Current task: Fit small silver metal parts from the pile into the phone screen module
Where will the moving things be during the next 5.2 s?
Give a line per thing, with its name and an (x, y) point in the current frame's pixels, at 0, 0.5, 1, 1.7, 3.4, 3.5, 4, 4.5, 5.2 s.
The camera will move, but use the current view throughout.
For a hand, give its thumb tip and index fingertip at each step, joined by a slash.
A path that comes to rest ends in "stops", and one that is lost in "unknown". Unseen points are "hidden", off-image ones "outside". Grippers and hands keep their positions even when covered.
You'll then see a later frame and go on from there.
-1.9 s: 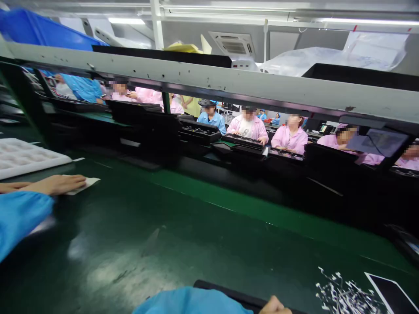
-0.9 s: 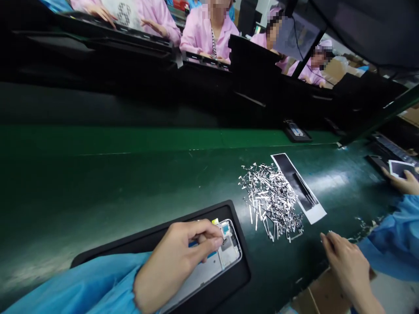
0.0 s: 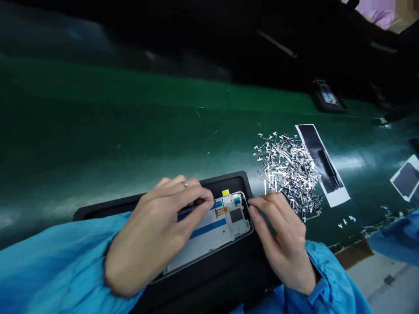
small silver metal strip: (216, 201) (229, 200) (228, 201) (228, 198) (229, 199) (227, 195) (224, 196) (218, 197) (214, 200)
left hand: (212, 199)/(214, 207) (227, 191)/(225, 202) stops
right hand: (254, 213)/(245, 211) (241, 233)/(232, 215) (238, 235)/(228, 219) (236, 237)/(227, 219) (237, 228)/(226, 215) (238, 229)/(227, 216) (237, 228)/(226, 218) (230, 232)/(224, 220) (227, 238)/(218, 224)

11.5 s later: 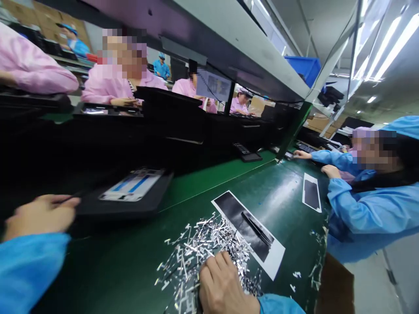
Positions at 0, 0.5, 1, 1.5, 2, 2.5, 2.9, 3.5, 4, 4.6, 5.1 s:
right hand: (209, 279)/(200, 288) (212, 266)/(210, 278) outside outside unknown

